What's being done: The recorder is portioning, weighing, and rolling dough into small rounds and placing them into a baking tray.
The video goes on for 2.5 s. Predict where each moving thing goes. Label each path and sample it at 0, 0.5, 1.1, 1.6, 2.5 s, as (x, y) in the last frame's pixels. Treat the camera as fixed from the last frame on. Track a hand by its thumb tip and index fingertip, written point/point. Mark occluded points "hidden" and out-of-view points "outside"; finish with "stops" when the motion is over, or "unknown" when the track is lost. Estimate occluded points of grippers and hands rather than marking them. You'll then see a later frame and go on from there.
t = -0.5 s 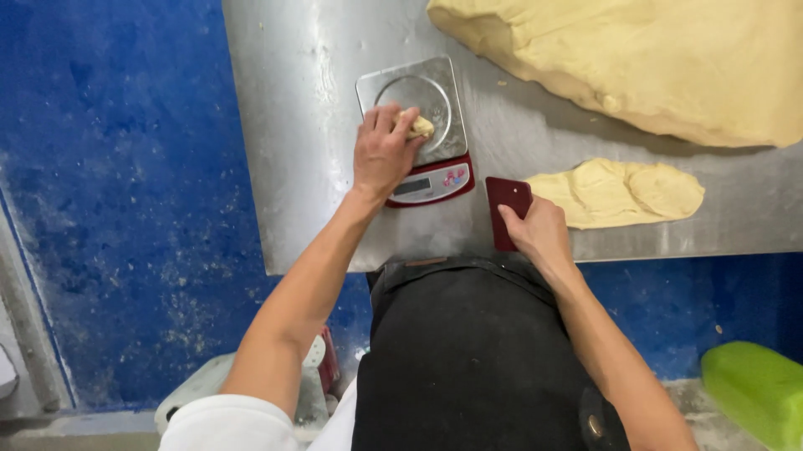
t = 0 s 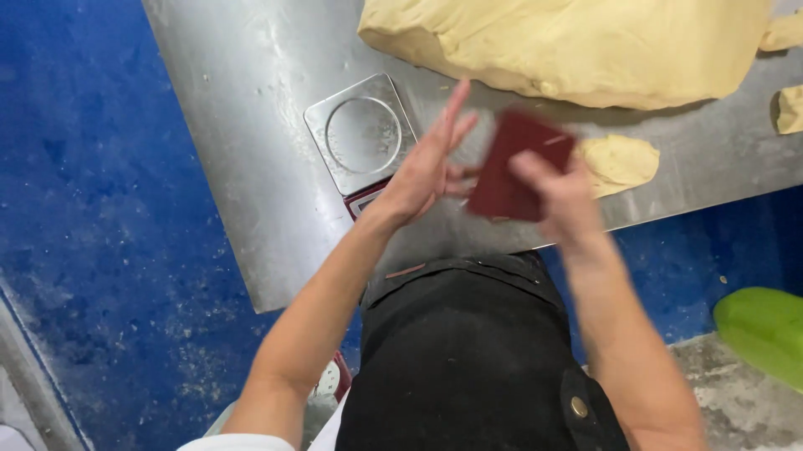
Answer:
dark red dough scraper: (519, 165) (494, 161) (470, 156) (591, 163) (485, 208)
small dough piece: hidden hidden (479, 213) (362, 135) (362, 135)
left hand: (435, 118)/(469, 100) (423, 173)/(416, 137) (462, 195)/(464, 183) (451, 178)/(442, 147) (464, 209)/(461, 205)

